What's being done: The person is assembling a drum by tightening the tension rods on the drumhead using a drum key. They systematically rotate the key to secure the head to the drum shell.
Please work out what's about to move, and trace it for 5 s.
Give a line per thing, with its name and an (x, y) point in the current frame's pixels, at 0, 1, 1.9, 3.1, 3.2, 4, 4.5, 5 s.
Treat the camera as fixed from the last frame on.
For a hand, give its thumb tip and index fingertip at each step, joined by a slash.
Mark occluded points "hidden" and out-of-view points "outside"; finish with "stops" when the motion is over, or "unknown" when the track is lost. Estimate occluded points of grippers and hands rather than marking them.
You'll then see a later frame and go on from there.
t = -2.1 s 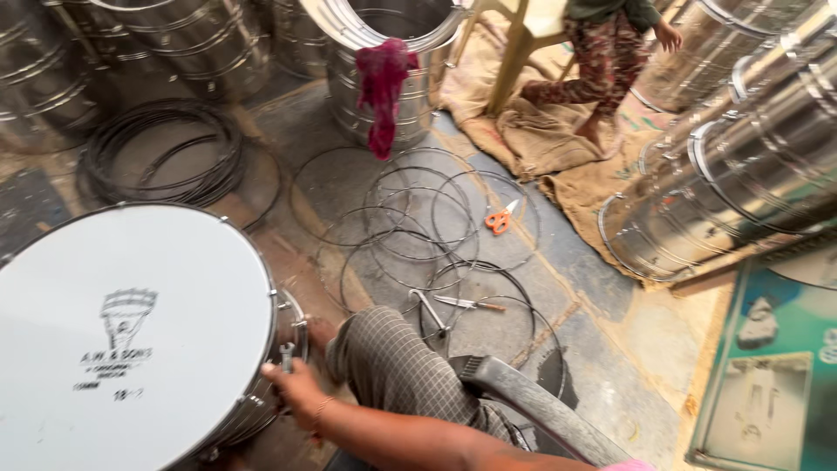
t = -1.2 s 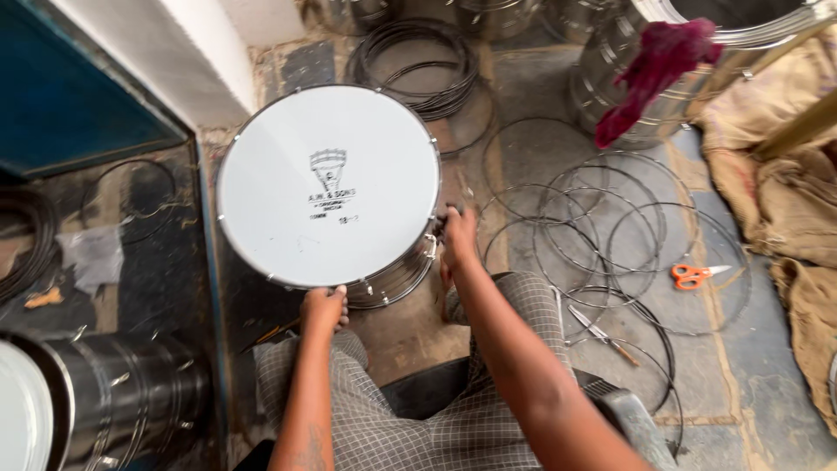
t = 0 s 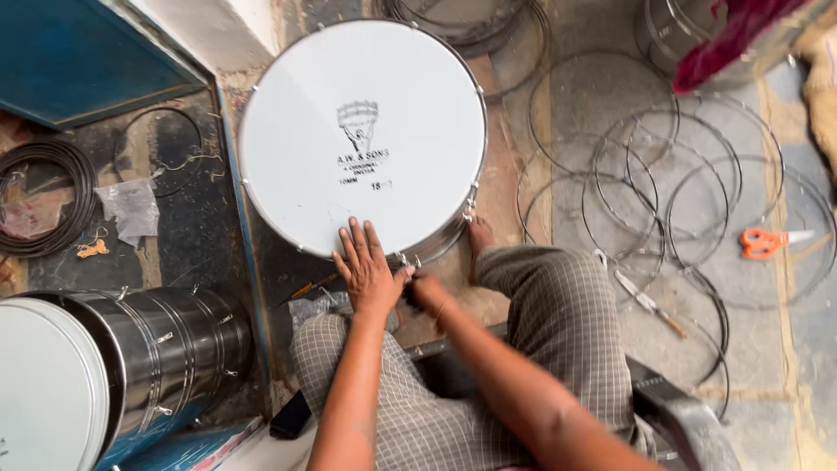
small metal wrench (drum key): (413, 272) (395, 284) (394, 286) (398, 284) (400, 286) (407, 288) (424, 273) (408, 291)
left hand: (413, 271)/(363, 225) (404, 269)/(389, 262) (404, 269)/(387, 261) (408, 270)/(391, 262) (408, 269)/(392, 262) (418, 266)/(401, 258) stops
right hand: (404, 280)/(403, 287) (382, 290)/(383, 282) (380, 298)/(381, 290) (379, 294)/(380, 287) (388, 293)/(387, 290) (394, 300)/(394, 296) (424, 274)/(425, 283) (404, 305)/(406, 299)

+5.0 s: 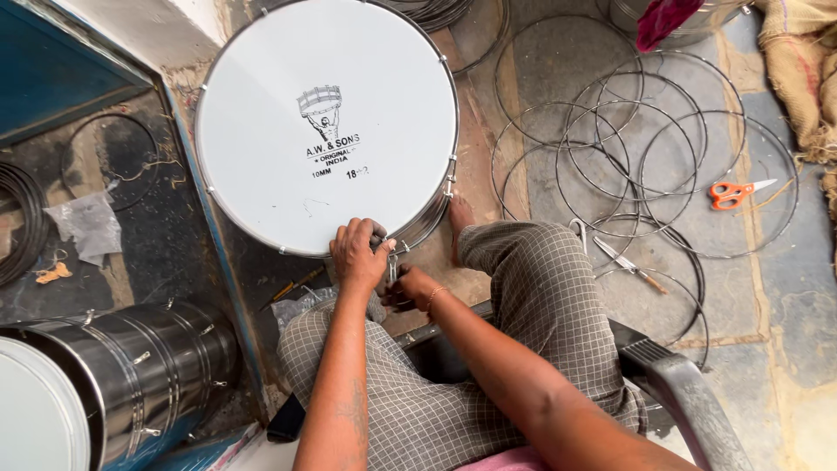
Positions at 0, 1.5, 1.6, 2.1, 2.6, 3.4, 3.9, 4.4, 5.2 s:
small metal wrench (drum key): (392, 271) (394, 262) (409, 254) (398, 278) (391, 263) (406, 256) (393, 271) (389, 260) (389, 260)
right hand: (389, 285)/(391, 279) (392, 266)/(391, 264) (412, 261)/(414, 261) (394, 297)/(394, 289) (378, 271)/(378, 269) (404, 258)/(406, 265) (390, 288)/(391, 284) (383, 262)/(380, 259) (371, 267)/(375, 261)

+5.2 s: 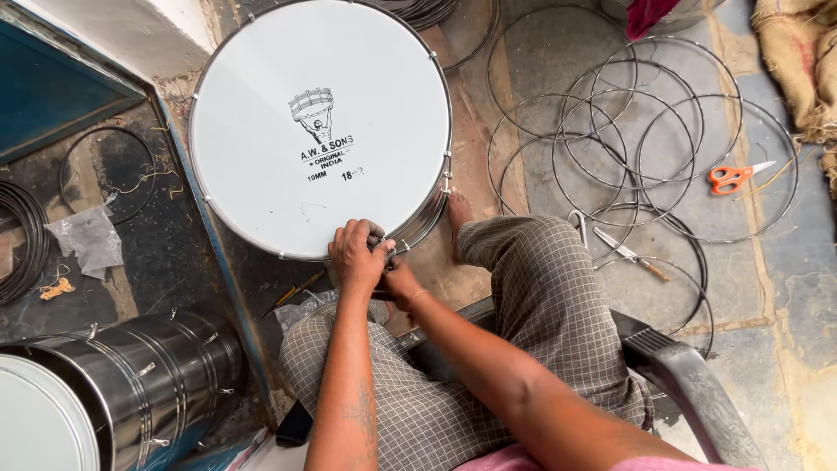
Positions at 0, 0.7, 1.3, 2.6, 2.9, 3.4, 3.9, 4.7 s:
small metal wrench (drum key): (390, 262) (410, 244) (388, 257) (393, 267) (386, 255) (409, 250) (384, 255) (399, 257)
right hand: (372, 269)/(376, 263) (423, 262)/(424, 255) (378, 261)/(382, 254) (387, 278)/(386, 275) (374, 258)/(373, 254) (413, 271)/(419, 273) (362, 267)/(364, 261) (398, 262)/(401, 263)

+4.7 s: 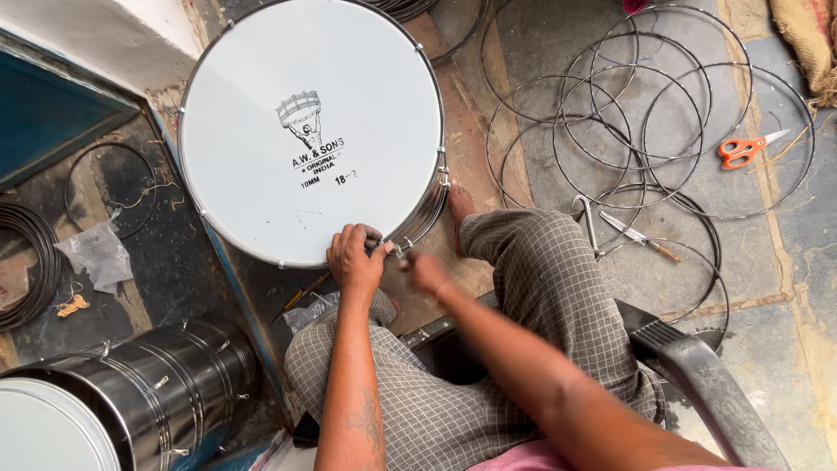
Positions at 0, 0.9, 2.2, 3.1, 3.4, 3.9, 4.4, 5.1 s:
right hand: (401, 262)/(405, 262) (374, 264)/(372, 259) (377, 267)/(378, 264) (414, 259)/(426, 269) (396, 277)/(395, 277) (381, 259)/(377, 256) (407, 249)/(415, 255) (374, 258)/(373, 253)

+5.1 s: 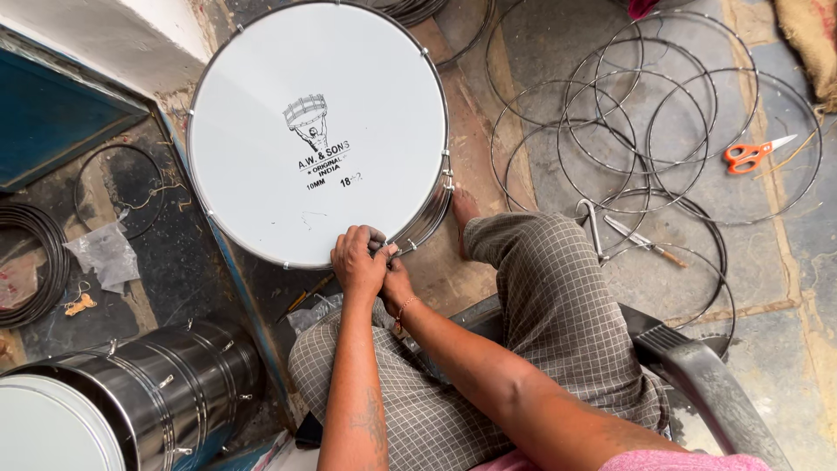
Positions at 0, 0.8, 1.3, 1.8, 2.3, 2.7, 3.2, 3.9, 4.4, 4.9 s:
small metal wrench (drum key): (391, 262) (414, 253) (389, 256) (401, 257) (415, 274) (392, 262) (391, 261) (418, 265) (392, 257) (403, 258)
right hand: (377, 262)/(375, 257) (416, 268)/(418, 272) (375, 260)/(375, 257) (401, 260)/(401, 269) (410, 282)/(408, 285) (378, 269)/(378, 261) (383, 262)/(379, 259) (416, 274)/(417, 279) (380, 254)/(378, 251) (405, 263)/(404, 273)

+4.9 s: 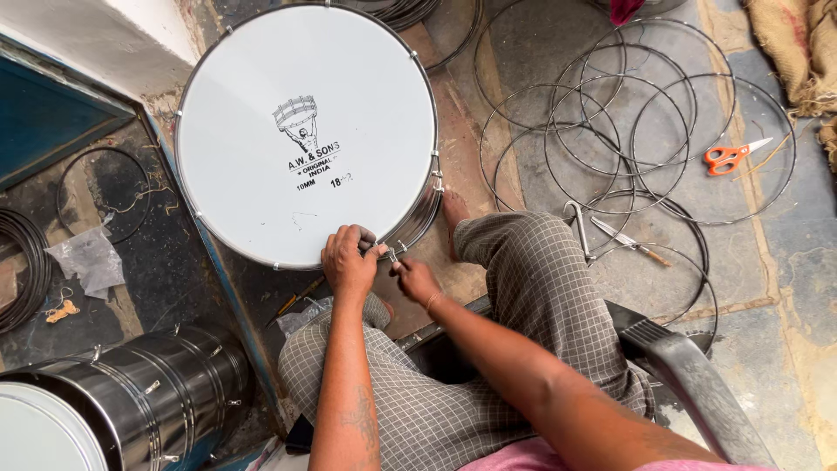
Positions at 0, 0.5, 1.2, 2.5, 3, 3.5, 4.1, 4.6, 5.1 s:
steel drum with white printed drumhead: (307, 140) (307, 140) (307, 140) (314, 141) (337, 158) (307, 161) stops
small metal wrench (drum key): (394, 259) (411, 256) (387, 261) (412, 233) (463, 125) (408, 260) (401, 253) (415, 248) (403, 256)
left hand: (386, 247)/(369, 242) (383, 244)/(367, 239) (390, 249)/(372, 244) (251, 232)/(251, 242) (355, 245)/(362, 253) (383, 254)/(340, 219) (399, 245)/(381, 240) stops
right hand: (395, 264)/(394, 274) (415, 265)/(419, 270) (375, 263)/(372, 259) (410, 207)/(412, 215) (450, 132)/(462, 135) (404, 266)/(401, 265) (386, 260)/(382, 260) (425, 237)/(429, 235) (390, 274)/(389, 269)

